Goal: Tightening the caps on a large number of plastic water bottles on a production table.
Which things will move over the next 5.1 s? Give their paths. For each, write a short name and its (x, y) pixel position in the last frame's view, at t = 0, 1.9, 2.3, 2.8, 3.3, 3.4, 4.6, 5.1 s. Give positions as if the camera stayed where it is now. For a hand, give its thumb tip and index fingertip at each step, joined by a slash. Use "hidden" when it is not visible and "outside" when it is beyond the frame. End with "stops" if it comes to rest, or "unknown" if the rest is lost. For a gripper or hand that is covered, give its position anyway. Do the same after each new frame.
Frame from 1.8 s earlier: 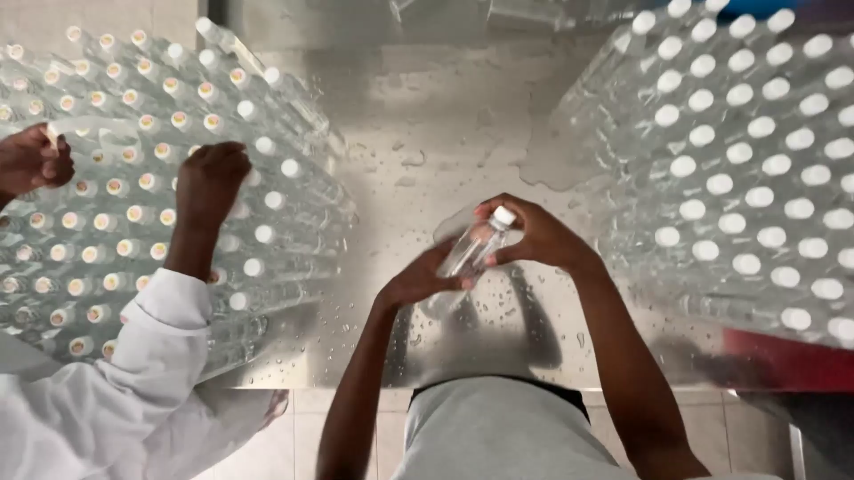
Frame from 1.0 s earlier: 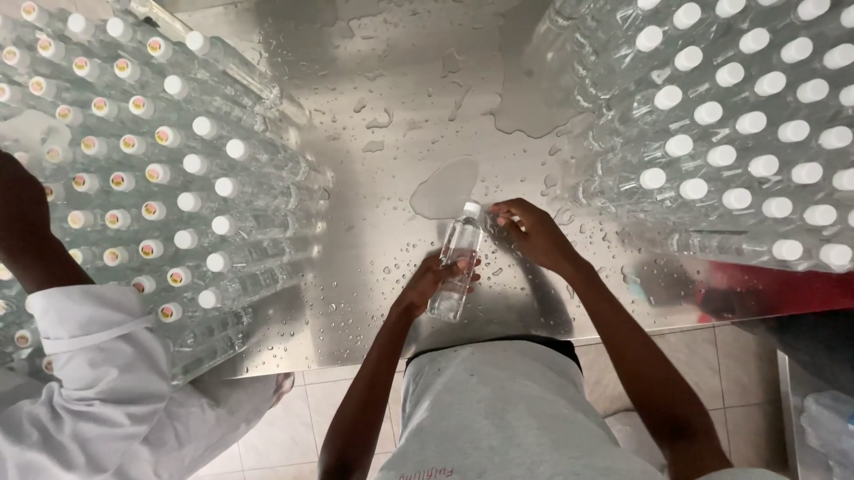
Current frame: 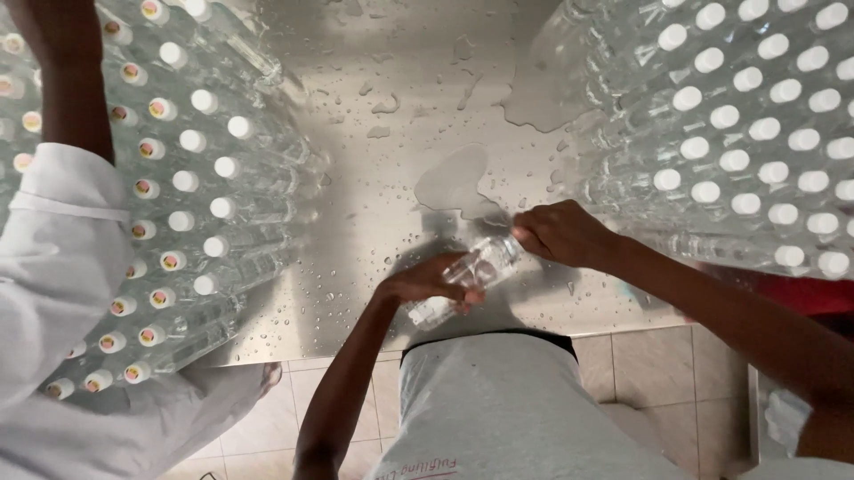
clear water bottle: (467, 277) (245, 47) (245, 47) (245, 47) (245, 47) (245, 47) hidden hidden
clear water bottle: hidden outside (493, 137) (451, 259) (441, 248) (437, 249) (538, 272) (597, 270)
white bottle cap: hidden hidden (537, 103) (473, 197) hidden hidden (626, 256) (633, 254)
left hand: (474, 309)/(488, 270) (330, 130)/(318, 99) (490, 197)/(457, 127) (474, 264)/(464, 253) (466, 277)/(439, 236) (464, 274)/(434, 235) (552, 300)/(542, 259) (615, 294)/(608, 249)
right hand: (517, 240)/(530, 235) outside (502, 149)/(521, 65) (515, 228)/(519, 204) (476, 217)/(471, 197) (478, 215)/(473, 203) (617, 259)/(620, 246) (620, 284)/(630, 250)

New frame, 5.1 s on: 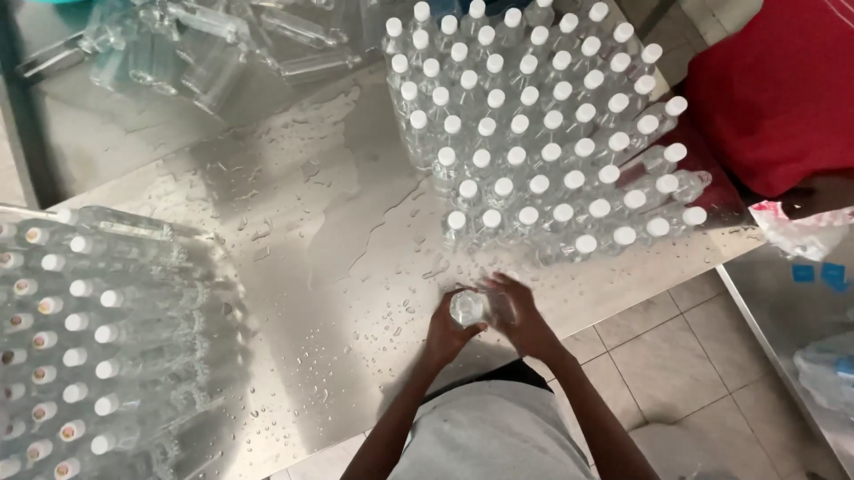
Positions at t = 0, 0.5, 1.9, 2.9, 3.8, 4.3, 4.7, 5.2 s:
clear water bottle: (467, 309) (584, 314) hidden hidden hidden hidden hidden hidden
clear water bottle: (456, 235) (456, 235) (403, 267) (337, 342) (326, 397) (341, 337) (203, 269) (200, 261)
left hand: (488, 326)/(471, 288) (568, 336)/(562, 281) (427, 277)/(403, 250) (355, 337)/(364, 322) (354, 412)/(385, 369) (376, 344)/(352, 308) (249, 249)/(202, 272) (223, 268)/(227, 250)
right hand: (490, 315)/(488, 283) (572, 332)/(599, 295) (497, 285)/(495, 272) (374, 292)/(368, 282) (379, 365)/(385, 330) (374, 290)/(402, 305) (389, 266)/(402, 300) (415, 213)/(429, 210)

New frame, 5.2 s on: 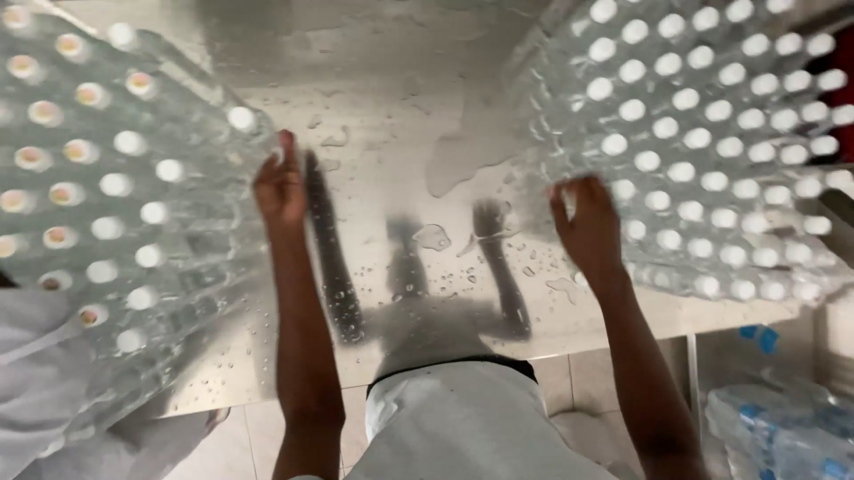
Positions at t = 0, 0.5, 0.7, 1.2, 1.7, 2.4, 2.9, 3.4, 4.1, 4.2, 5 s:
clear water bottle: (262, 144) (218, 140) (218, 140) (218, 140) (218, 140) hidden hidden hidden hidden hidden hidden
clear water bottle: hidden (559, 111) (521, 155) (441, 290) (441, 299) (449, 310) (436, 337) (297, 223) (227, 197) (234, 208) (234, 208)
clear water bottle: hidden hidden hidden hidden hidden hidden hidden hidden (567, 171) (551, 182) (452, 314)
left hand: (278, 159)/(285, 139) (259, 155)/(257, 145) (369, 192)/(362, 155) (454, 295)/(446, 276) (456, 302)/(449, 288) (446, 338)/(447, 286) (448, 364)/(438, 316) (344, 221)/(287, 209) (257, 183)/(221, 202) (287, 183)/(242, 188) (456, 299)/(438, 285)
right hand: (552, 192)/(563, 193) (559, 121)/(581, 87) (530, 169)/(542, 123) (457, 253)/(460, 220) (461, 255)/(459, 228) (487, 274)/(498, 272) (495, 276)/(507, 290) (531, 238)/(527, 274) (557, 161)/(588, 122) (548, 171)/(571, 134) (446, 266)/(459, 228)

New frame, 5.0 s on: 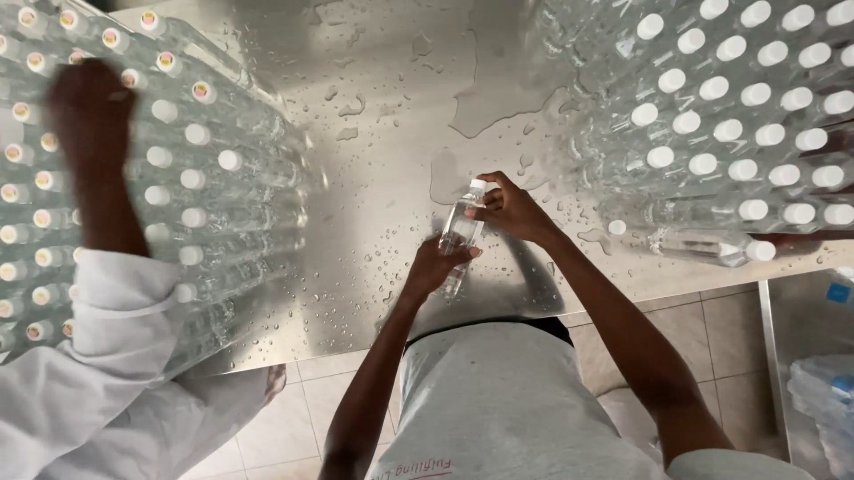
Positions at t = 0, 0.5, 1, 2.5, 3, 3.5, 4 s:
clear water bottle: (460, 237) (457, 249) (466, 266) (242, 325) (231, 323) (217, 319) (217, 319)
clear water bottle: hidden hidden hidden (489, 156) (466, 151) (424, 269) (409, 282)
left hand: (481, 250)/(464, 242) (465, 283)/(470, 249) (461, 299)/(466, 260) (270, 299)/(236, 323) (305, 289)/(275, 308) (447, 300)/(443, 240) (423, 272)/(428, 258)
right hand: (467, 216)/(479, 180) (503, 213)/(487, 189) (513, 218)/(547, 256) (461, 264)/(471, 259) (479, 160)/(484, 119) (445, 283)/(440, 213) (443, 237)/(434, 210)

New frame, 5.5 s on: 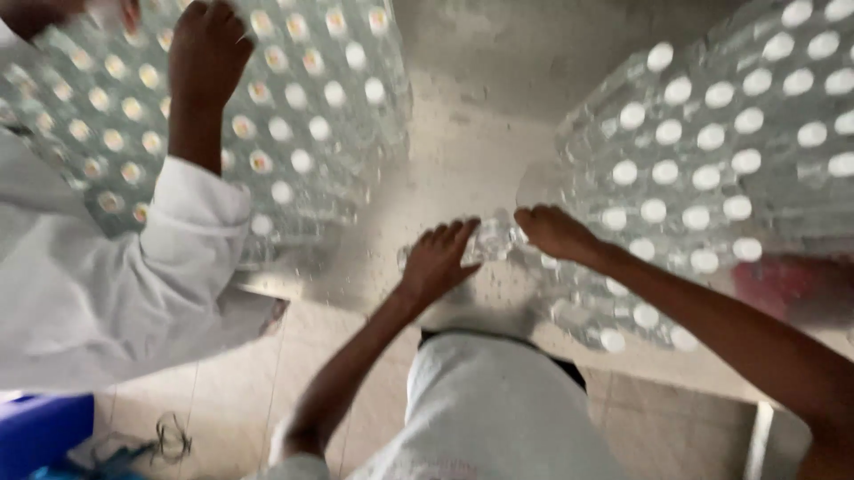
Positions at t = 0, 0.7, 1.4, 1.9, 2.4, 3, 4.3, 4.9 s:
clear water bottle: (474, 243) (374, 141) (358, 162) stops
clear water bottle: hidden (605, 121) (489, 234) (473, 273) (493, 300) (453, 252) (274, 227) (274, 227)
clear water bottle: hidden hidden hidden hidden hidden hidden (449, 241) (418, 263)
left hand: (477, 259)/(480, 213) (400, 141)/(350, 148) (503, 268)/(493, 216) (485, 277)/(487, 262) (503, 320)/(503, 278) (457, 271)/(449, 229) (465, 286)/(457, 211) (433, 286)/(445, 262)
right hand: (520, 219)/(537, 232) (612, 133)/(642, 96) (502, 246)/(503, 191) (507, 232)/(492, 201) (528, 236)/(556, 255) (494, 206)/(514, 228) (479, 259)/(483, 201) (471, 241)/(467, 208)

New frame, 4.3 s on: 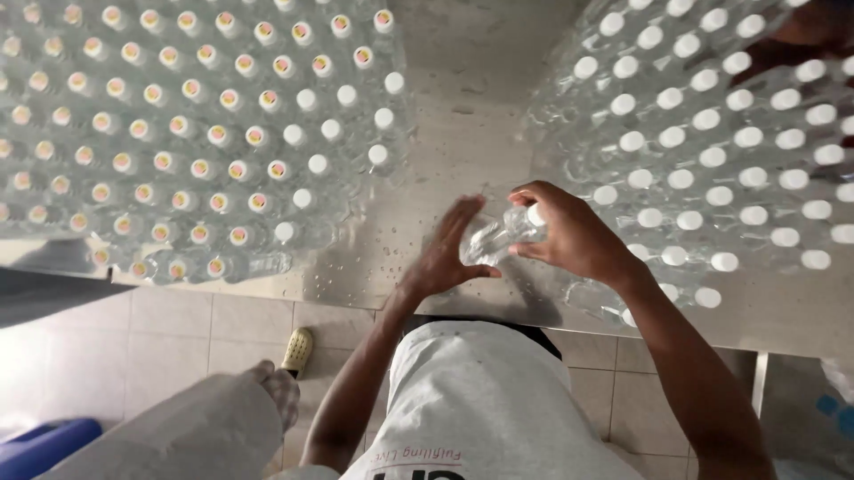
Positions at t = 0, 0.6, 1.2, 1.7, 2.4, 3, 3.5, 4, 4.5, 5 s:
clear water bottle: (502, 235) (462, 260) (449, 280) (434, 263) (365, 198) stops
clear water bottle: hidden hidden hidden hidden (562, 210) (458, 282) (471, 291) (452, 269) (365, 228) (346, 213)
clear water bottle: hidden hidden hidden hidden hidden hidden hidden hidden (560, 109) (527, 133)
left hand: (499, 280)/(483, 208) (468, 283)/(472, 260) (451, 315)/(469, 269) (424, 281)/(432, 239) (393, 205)/(345, 205) (470, 319)/(489, 270) (468, 325)/(474, 277) (444, 307)/(444, 258) (384, 228)/(346, 210) (379, 224)/(327, 224)
right hand: (514, 251)/(513, 195) (501, 235)/(492, 204) (506, 270)/(518, 253) (477, 228)/(498, 254) (580, 226)/(585, 188) (493, 275)/(492, 226) (515, 257)/(541, 282) (492, 249)/(509, 264) (553, 119)/(568, 95) (543, 131)/(553, 92)

